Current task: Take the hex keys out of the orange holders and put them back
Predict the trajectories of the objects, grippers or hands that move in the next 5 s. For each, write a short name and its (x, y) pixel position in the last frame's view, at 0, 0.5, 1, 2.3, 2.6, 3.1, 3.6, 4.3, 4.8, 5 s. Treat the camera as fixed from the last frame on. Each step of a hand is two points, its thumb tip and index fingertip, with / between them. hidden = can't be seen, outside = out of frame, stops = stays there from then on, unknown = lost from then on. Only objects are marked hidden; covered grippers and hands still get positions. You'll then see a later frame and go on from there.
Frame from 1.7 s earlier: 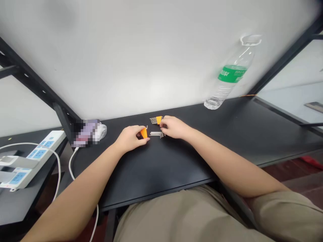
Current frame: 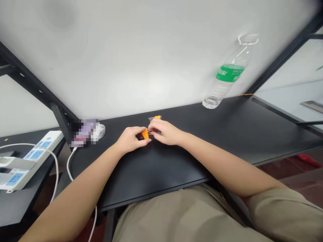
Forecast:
left hand: (150, 140)/(148, 136) (147, 137)/(146, 133) (146, 136)/(144, 133) (146, 136)/(144, 131) (147, 137)/(143, 134) stops
right hand: (154, 133)/(152, 134) (162, 131)/(163, 134) (160, 129)/(157, 131) (164, 133)/(163, 134) (162, 132)/(162, 133) (155, 131)/(153, 135) (161, 133)/(161, 134) (163, 136)/(163, 137) (156, 133)/(157, 137) (156, 134)/(157, 138)

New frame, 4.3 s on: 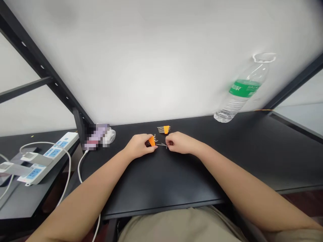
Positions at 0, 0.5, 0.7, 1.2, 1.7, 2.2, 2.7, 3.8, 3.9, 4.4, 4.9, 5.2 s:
left hand: (156, 147)/(151, 145) (156, 147)/(153, 143) (156, 147)/(152, 144) (157, 147)/(152, 144) (158, 147)/(153, 144) (156, 145)/(153, 142) (156, 145)/(155, 138) (154, 144)/(154, 132) stops
right hand: (172, 146)/(172, 148) (165, 143)/(166, 147) (165, 144)/(165, 148) (165, 143)/(166, 147) (162, 141)/(162, 144) (171, 145)/(170, 147) (166, 146)/(167, 147) (166, 145)/(166, 146) (166, 144)/(166, 146) (165, 142)/(162, 145) (165, 146)/(165, 148) (161, 143)/(161, 146)

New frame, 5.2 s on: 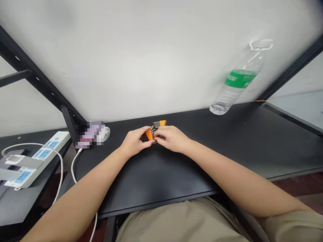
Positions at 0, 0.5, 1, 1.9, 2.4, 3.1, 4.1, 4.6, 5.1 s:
thin silver hex key: (154, 137) (157, 140) (159, 144) (153, 135) (153, 135) hidden (155, 136) (155, 138) (154, 139)
right hand: (157, 138)/(157, 141) (163, 144)/(163, 145) (166, 143)/(166, 144) (162, 135)/(160, 138) (160, 135)/(157, 137) (157, 141)/(153, 142) (162, 137)/(163, 140) (160, 139)/(161, 142) (160, 139)/(160, 142)

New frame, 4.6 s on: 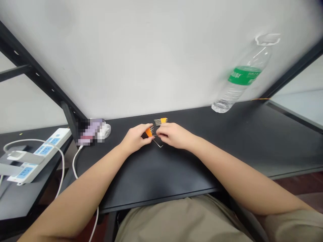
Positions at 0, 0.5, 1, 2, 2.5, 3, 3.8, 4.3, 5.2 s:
small silver hex key: (158, 144) (158, 144) (158, 144) (158, 144) (156, 143) (156, 141) (154, 134) (153, 136) (152, 133)
right hand: (160, 136)/(161, 139) (160, 136)/(160, 140) (161, 136)/(157, 139) (157, 139)/(151, 142) (157, 148)/(157, 142) (164, 141)/(163, 141) (162, 134)/(162, 137) (159, 135)/(158, 138) (153, 133)/(152, 132)

